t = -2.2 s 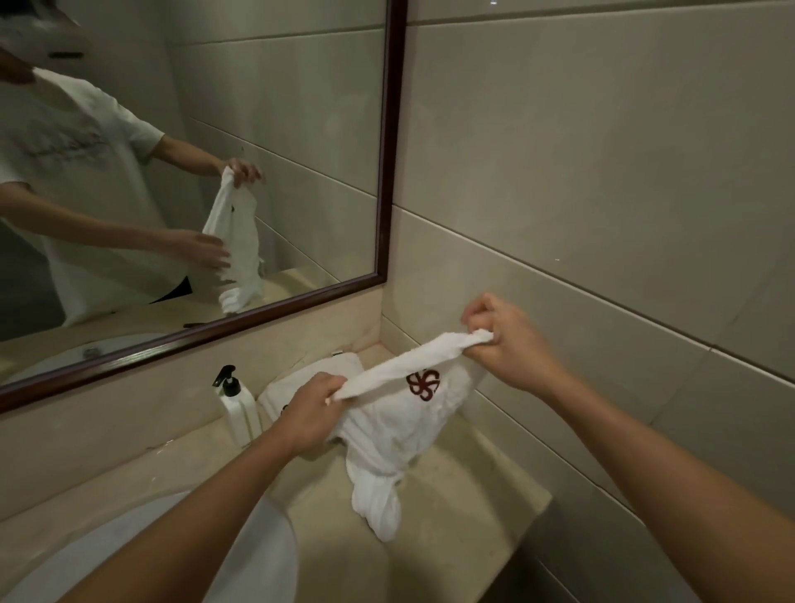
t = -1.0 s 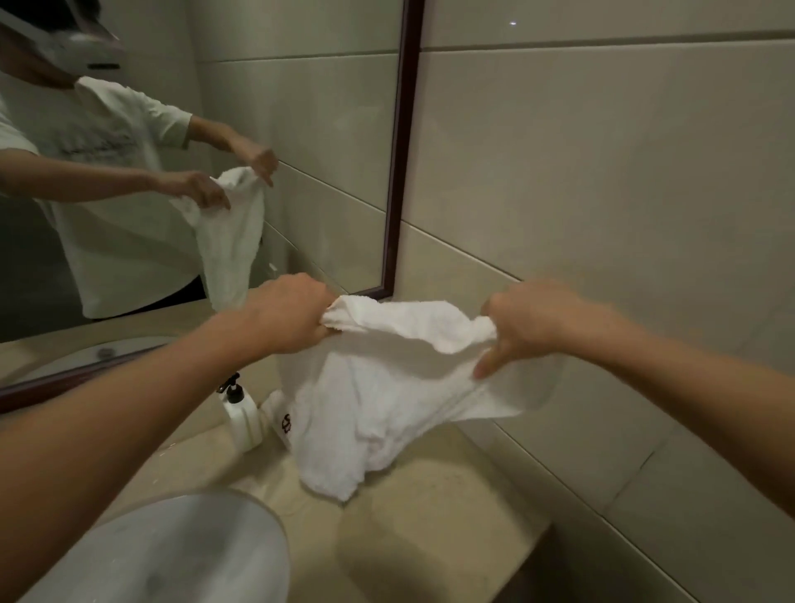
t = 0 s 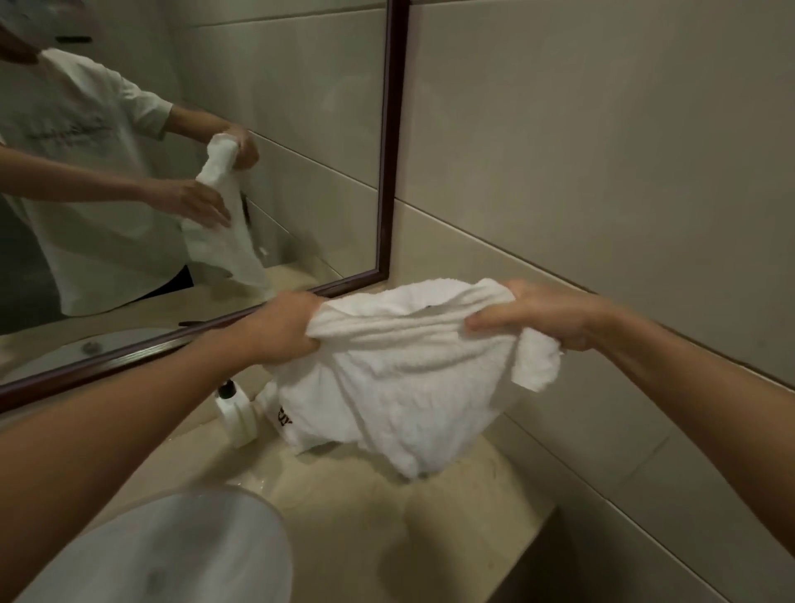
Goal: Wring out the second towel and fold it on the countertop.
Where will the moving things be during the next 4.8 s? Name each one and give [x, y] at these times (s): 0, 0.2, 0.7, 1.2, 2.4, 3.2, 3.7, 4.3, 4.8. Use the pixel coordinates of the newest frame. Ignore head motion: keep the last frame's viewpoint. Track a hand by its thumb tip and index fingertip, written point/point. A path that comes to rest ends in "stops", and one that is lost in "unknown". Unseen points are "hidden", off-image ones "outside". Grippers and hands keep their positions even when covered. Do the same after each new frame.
white towel with red flower logo: [416, 367] [407, 399] [408, 388] [416, 410] [395, 528] [394, 535] [399, 531] stops
left hand: [320, 336]/[326, 326] [346, 364]/[359, 355] [315, 320]/[315, 299] [330, 430]/[338, 410] [355, 448]/[361, 446] [366, 448]/[368, 438] [362, 438]/[360, 437] [347, 448]/[347, 452] [342, 449]/[340, 450]
right hand: [460, 342]/[463, 329] [476, 359]/[493, 348] [471, 353]/[484, 344] [505, 407]/[502, 412] [442, 473]/[438, 449] [424, 470]/[423, 470] [456, 470]/[467, 482] [458, 432]/[445, 420] [458, 444]/[447, 431]

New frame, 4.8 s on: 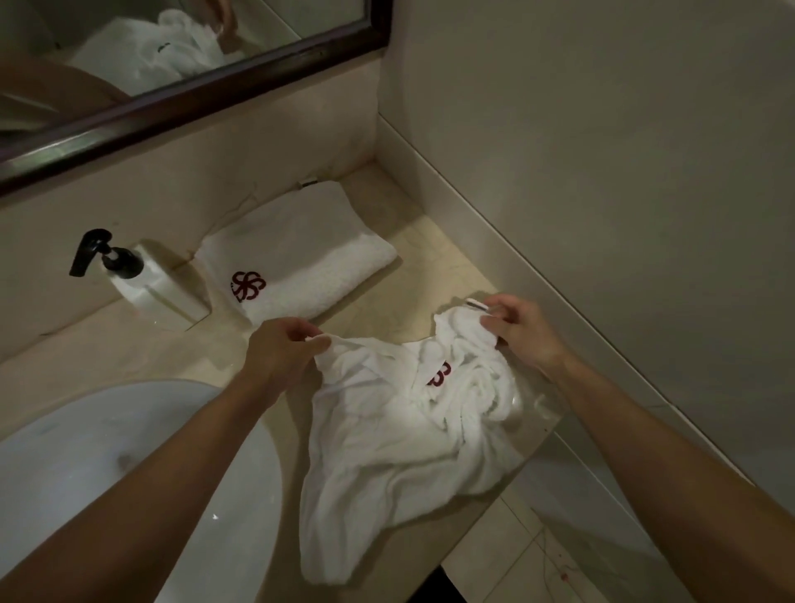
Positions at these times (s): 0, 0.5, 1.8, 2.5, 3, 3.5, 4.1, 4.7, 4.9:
white towel with red flower logo: [404, 429] [400, 431] [422, 383] [461, 493] [554, 485] [498, 497] [492, 511] outside [444, 452]
left hand: [328, 335]/[326, 335] [327, 349]/[330, 333] [118, 278]/[133, 242] outside unknown
right hand: [483, 323]/[472, 311] [471, 332]/[487, 344] [731, 293]/[716, 284] outside outside outside outside [577, 478]/[530, 475] [451, 476]/[439, 474]

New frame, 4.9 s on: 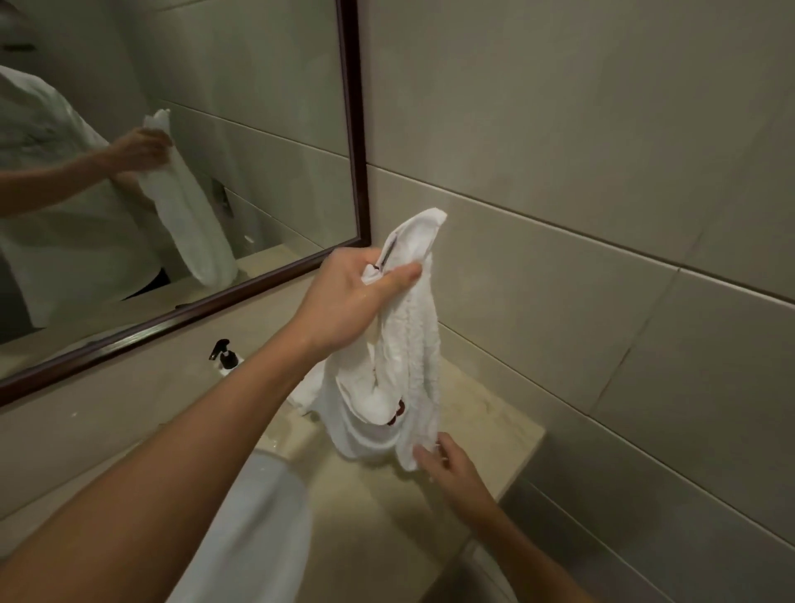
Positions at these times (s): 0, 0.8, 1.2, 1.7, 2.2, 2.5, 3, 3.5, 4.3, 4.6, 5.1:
white towel with red flower logo: [385, 367] [368, 379] [353, 374] [357, 367] [367, 387] [377, 383] [375, 400] [383, 405] [401, 377] [398, 363] [417, 350]
left hand: [419, 264]/[410, 289] [360, 264]/[354, 293] [340, 268]/[337, 291] [336, 264]/[332, 289] [352, 279]/[346, 301] [403, 306]/[395, 321] [406, 337]/[380, 347] [407, 329]/[382, 348] [258, 330]/[258, 318] [225, 309]/[230, 304] [239, 236]/[237, 249]
right hand: [418, 444]/[413, 451] [438, 436]/[439, 422] [472, 422]/[482, 426] [439, 411]/[438, 409] [488, 413]/[474, 403] [372, 308]/[370, 267] [397, 321]/[391, 315] [429, 314]/[420, 313] [537, 267]/[537, 261] [546, 257]/[544, 254] [515, 249]/[519, 242]

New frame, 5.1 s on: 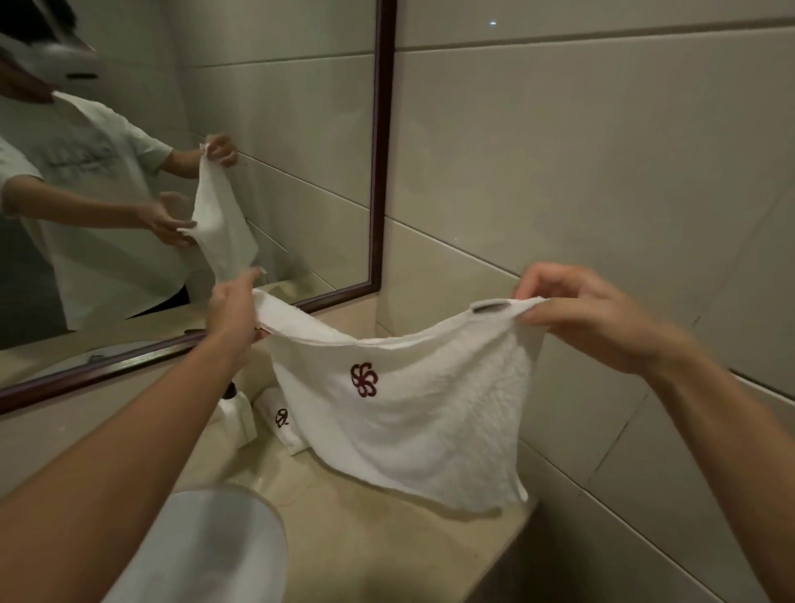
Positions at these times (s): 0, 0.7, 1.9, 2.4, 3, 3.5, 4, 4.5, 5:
white towel with red flower logo: [416, 404] [369, 397] [388, 382] [372, 374] [357, 378] [363, 435] [370, 496] [372, 501] [332, 384]
left hand: [259, 274]/[255, 286] [387, 322]/[382, 255] [343, 308]/[359, 313] [295, 296]/[302, 301] [310, 309]/[293, 319] [319, 456]/[315, 455] [320, 451]/[318, 451] [334, 490]/[326, 498] [295, 385]/[293, 383]
right hand: [518, 319]/[522, 314] [381, 315]/[384, 316] [462, 324]/[455, 329] [424, 303]/[416, 296] [414, 298]/[408, 302] [428, 428]/[435, 430] [405, 447]/[409, 440] [397, 488]/[425, 489] [349, 365]/[357, 359]

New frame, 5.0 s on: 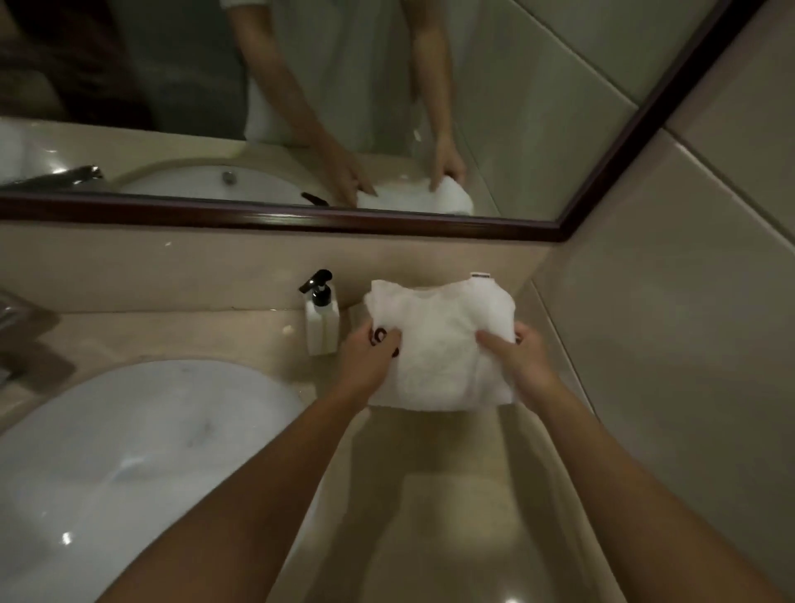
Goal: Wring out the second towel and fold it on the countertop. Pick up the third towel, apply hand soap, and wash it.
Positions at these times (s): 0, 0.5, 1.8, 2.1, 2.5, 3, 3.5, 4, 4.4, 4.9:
white towel with red flower logo: [441, 344] [416, 341] [433, 336] stops
white towel: hidden hidden outside outside outside outside outside [171, 446] [271, 374] [287, 380]
left hand: [398, 330]/[396, 323] [385, 362]/[367, 335] outside outside outside outside outside [121, 362]/[156, 362] [251, 303]/[273, 312] [284, 299]/[303, 304]
right hand: [475, 334]/[487, 327] [457, 350]/[462, 344] outside outside outside outside [100, 495]/[140, 498] [207, 508]/[233, 518] [327, 307]/[322, 274] [329, 330]/[313, 280]

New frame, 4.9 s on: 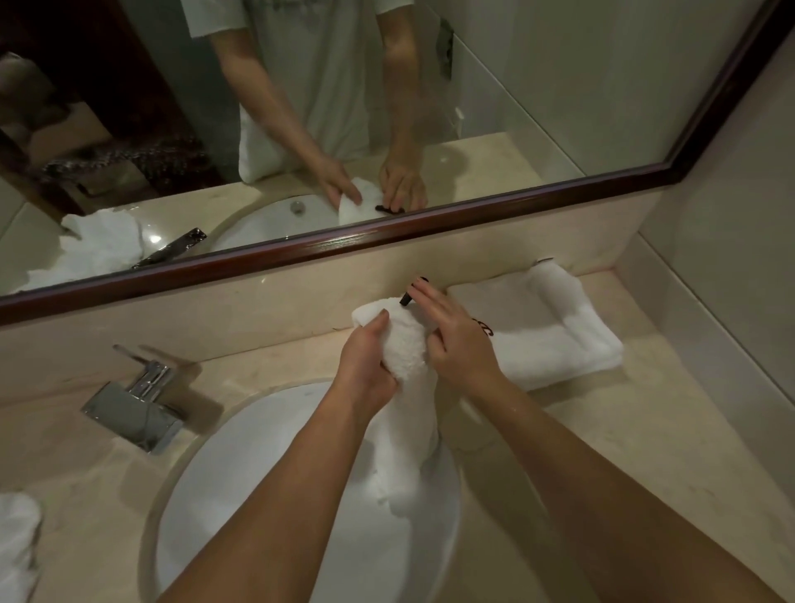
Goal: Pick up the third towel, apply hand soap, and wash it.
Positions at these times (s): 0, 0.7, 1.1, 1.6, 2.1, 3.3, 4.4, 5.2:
white towel: [407, 392] [379, 420] [309, 514] [330, 508] [261, 551] [283, 495] [290, 543] [305, 551]
left hand: [389, 314]/[406, 314] [340, 358]/[376, 363] [254, 490]/[291, 471] [306, 508]/[325, 516] [228, 526]/[244, 511] [317, 521]/[324, 512] [238, 536]/[257, 532] [201, 530]/[236, 514]
right hand: [439, 336]/[411, 288] [396, 390]/[403, 376] [355, 452]/[342, 472] [349, 420]/[324, 412] [293, 511]/[283, 511] [330, 447]/[289, 458] [275, 550]/[284, 553] [425, 535]/[415, 519]

